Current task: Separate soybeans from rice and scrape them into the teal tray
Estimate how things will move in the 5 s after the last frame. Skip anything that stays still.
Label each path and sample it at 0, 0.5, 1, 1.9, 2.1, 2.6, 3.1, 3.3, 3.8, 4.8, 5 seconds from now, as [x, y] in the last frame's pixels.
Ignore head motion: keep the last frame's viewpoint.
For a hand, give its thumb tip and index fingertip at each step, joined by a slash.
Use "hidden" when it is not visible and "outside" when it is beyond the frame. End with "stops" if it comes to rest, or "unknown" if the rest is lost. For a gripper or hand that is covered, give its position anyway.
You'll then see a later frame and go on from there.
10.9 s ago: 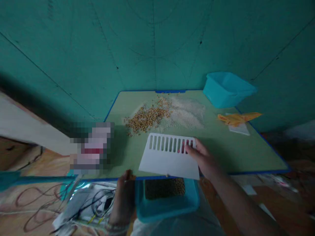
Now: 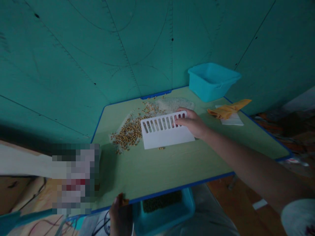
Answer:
white slotted plastic scraper: [166, 130] [165, 133] [164, 136] [163, 151] [163, 155] [165, 166] [165, 169] [165, 166] [170, 116] [166, 124] [165, 125]
right hand: [174, 123]/[177, 121] [172, 125]/[176, 123] [171, 128]/[173, 123] [172, 143]/[173, 140] [173, 148]/[173, 144] [174, 156]/[174, 152] [177, 162]/[175, 155] [174, 154]/[174, 149] [180, 105]/[181, 104] [174, 112]/[176, 110] [173, 113]/[175, 111]

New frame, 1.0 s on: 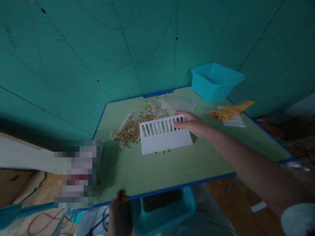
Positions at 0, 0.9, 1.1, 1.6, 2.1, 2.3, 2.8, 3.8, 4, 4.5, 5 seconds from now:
white slotted plastic scraper: [165, 134] [164, 149] [164, 153] [165, 164] [166, 167] [166, 165] [172, 115] [168, 123] [167, 124] [165, 128] [163, 132]
right hand: [173, 127]/[175, 122] [173, 142]/[174, 139] [174, 147]/[174, 142] [175, 155]/[175, 150] [178, 161]/[176, 154] [175, 153]/[175, 148] [182, 104]/[184, 103] [176, 111]/[178, 110] [176, 112]/[177, 110] [173, 115]/[174, 115] [170, 118]/[173, 118]

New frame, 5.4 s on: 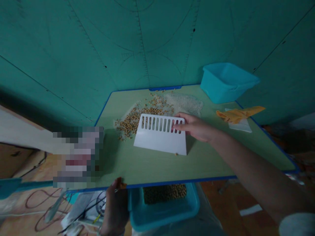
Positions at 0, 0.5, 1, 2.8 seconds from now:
white slotted plastic scraper: [161, 134] [154, 158] [170, 132] [165, 115]
left hand: [121, 181]/[125, 181] [123, 179]/[131, 176] [124, 179]/[124, 183] [121, 179]/[124, 178]
right hand: [172, 129]/[173, 122] [174, 159]/[168, 147] [188, 131]/[184, 124] [183, 114]/[185, 106]

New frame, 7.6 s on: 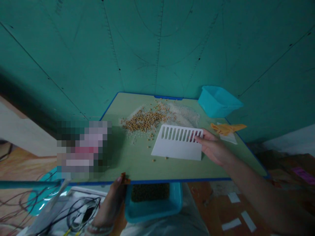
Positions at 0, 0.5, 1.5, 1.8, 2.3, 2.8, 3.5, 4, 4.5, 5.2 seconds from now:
white slotted plastic scraper: [179, 142] [173, 158] [169, 133] [165, 142] [166, 161] [186, 136] [201, 130] [198, 133] [191, 132] [179, 130]
right hand: [194, 136]/[193, 133] [189, 151]/[187, 148] [183, 129]/[183, 126] [178, 135]/[179, 132] [183, 151]/[181, 148] [203, 136]/[205, 133] [215, 129]/[217, 126] [213, 132]/[214, 129] [207, 132]/[208, 128] [195, 130]/[196, 126]

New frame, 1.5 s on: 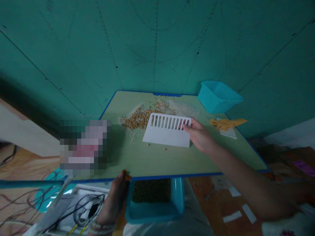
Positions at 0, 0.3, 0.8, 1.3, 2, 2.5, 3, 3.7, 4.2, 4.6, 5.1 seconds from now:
white slotted plastic scraper: [168, 130] [164, 139] [165, 158] [185, 133] [200, 126] [197, 129] [190, 128] [178, 127] [163, 133] [162, 144] [169, 166]
right hand: [182, 125]/[182, 123] [177, 131]/[178, 128] [182, 147]/[180, 144] [202, 132]/[203, 128] [214, 124]/[216, 122] [212, 128]/[213, 125] [206, 128]/[207, 124] [194, 126]/[195, 122] [179, 129]/[178, 127] [180, 139]/[179, 136] [191, 164]/[188, 160]

